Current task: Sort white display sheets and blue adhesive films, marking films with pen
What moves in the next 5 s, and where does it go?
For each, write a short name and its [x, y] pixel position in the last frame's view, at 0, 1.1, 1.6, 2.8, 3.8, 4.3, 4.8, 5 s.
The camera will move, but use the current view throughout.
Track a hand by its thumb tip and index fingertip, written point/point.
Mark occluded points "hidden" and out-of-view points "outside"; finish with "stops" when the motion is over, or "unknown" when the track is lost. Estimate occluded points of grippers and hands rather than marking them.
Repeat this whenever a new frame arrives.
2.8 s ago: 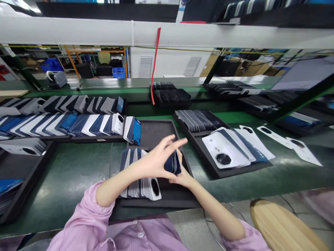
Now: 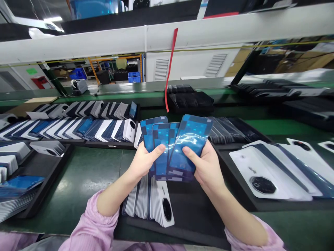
bunch of white phone back panels with blue film: [175, 149] [163, 147] [162, 155] [158, 160] [157, 159] [177, 157] [190, 165] [189, 168]
white phone back panel: hidden hidden hidden hidden [166, 148] [195, 123] [215, 118] [209, 121]
left hand: [166, 143]/[165, 137] [174, 155]/[171, 135] [170, 157]/[161, 127] [165, 159]/[159, 128] [154, 149]/[148, 129] [175, 142]/[155, 130] [186, 146]/[182, 142] [186, 149]/[178, 141]
right hand: [183, 144]/[186, 135] [159, 162]/[164, 151] [162, 186]/[153, 159] [162, 196]/[152, 158] [165, 157]/[161, 159] [197, 143]/[197, 126] [214, 141]/[217, 118] [211, 144]/[211, 120]

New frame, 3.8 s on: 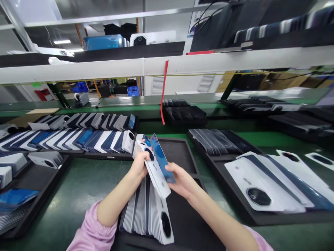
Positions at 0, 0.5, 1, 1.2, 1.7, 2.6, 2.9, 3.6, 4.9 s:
bunch of white phone back panels with blue film: [155, 169] [174, 168] [189, 178] [187, 180] [182, 179] stops
white phone back panel: [163, 158] [188, 136] [205, 131] [200, 134] [161, 159] [144, 144] [149, 126] [162, 127] [156, 144]
left hand: [152, 159]/[146, 140] [171, 153]/[153, 141] [183, 157]/[178, 153] [183, 160]/[175, 152] [166, 154]/[160, 141] [139, 143]/[130, 124] [152, 129]/[156, 123] [169, 123]/[167, 124] [160, 141]/[143, 120]
right hand: [163, 167]/[158, 169] [191, 154]/[191, 138] [206, 152]/[207, 131] [204, 155]/[202, 133] [161, 172]/[159, 158] [163, 120]/[163, 123] [166, 122]/[165, 125] [166, 122]/[165, 123] [163, 116]/[173, 109]

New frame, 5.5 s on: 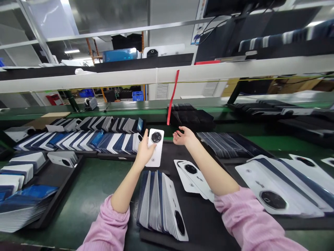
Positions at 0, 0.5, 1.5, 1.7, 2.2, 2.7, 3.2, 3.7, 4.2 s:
white phone back panel: [154, 148] [151, 138] [148, 136] [147, 136] [148, 135] [148, 134] [147, 134] [147, 134] [144, 144]
small red sticker: hidden [150, 138] [147, 137] hidden hidden hidden hidden hidden [139, 135]
left hand: [155, 145]/[146, 128] [150, 142]/[152, 132] [148, 141]/[147, 129] [148, 140]/[146, 129] [148, 140]/[147, 129] [146, 141]/[146, 129] [146, 141]/[146, 129] [147, 142]/[147, 130] [144, 140]/[146, 136]
right hand: [175, 123]/[172, 125] [150, 136]/[150, 136] [146, 136]/[146, 137] [146, 136]/[146, 137] [146, 137]/[147, 136] [145, 136]/[148, 137] [145, 136]/[147, 137] [147, 138]/[148, 140] [142, 139]/[144, 139]

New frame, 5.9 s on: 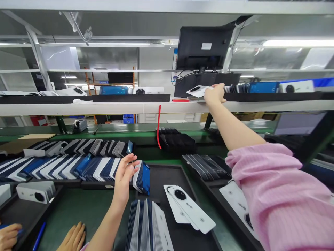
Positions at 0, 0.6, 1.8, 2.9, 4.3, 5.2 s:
bunch of white phone back panels with blue film: [187, 208] [182, 205] [178, 206] [171, 186] [174, 181] [169, 175]
left hand: [133, 163]/[133, 155] [143, 165]/[144, 160] [186, 227]/[191, 198] [169, 189]/[161, 163] [178, 207]/[169, 171] [172, 191]/[154, 163]
right hand: [202, 87]/[208, 84] [174, 206]/[180, 193] [177, 235]/[170, 204] [169, 192]/[161, 185] [166, 205]/[164, 170] [163, 197]/[158, 175]

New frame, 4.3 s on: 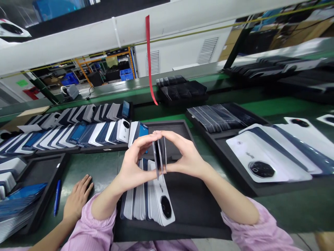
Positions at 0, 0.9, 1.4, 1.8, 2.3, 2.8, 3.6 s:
bunch of white phone back panels with blue film: [160, 155] [154, 146] [163, 144] [168, 144] [170, 146] [169, 145] [176, 152]
left hand: [168, 176]/[157, 138] [163, 157]/[141, 127] [165, 166]/[163, 141] [171, 172]/[167, 145] [168, 170]/[163, 139] [165, 169]/[160, 139] [173, 188]/[170, 139]
right hand: [156, 172]/[153, 135] [151, 165]/[145, 141] [165, 138]/[167, 127] [166, 142]/[170, 122] [170, 145]/[170, 121] [170, 153]/[167, 121] [170, 170]/[182, 132]

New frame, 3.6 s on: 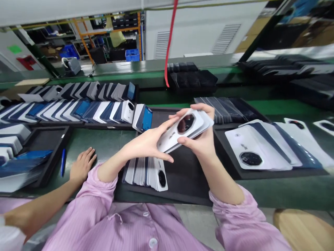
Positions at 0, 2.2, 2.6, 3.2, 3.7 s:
bunch of white phone back panels with blue film: [184, 129] [187, 170] [200, 157] [166, 167] [177, 161]
right hand: [179, 140]/[195, 109] [170, 173]/[188, 166] [188, 172]/[197, 154] [165, 179]/[164, 171] [181, 176]/[185, 170]

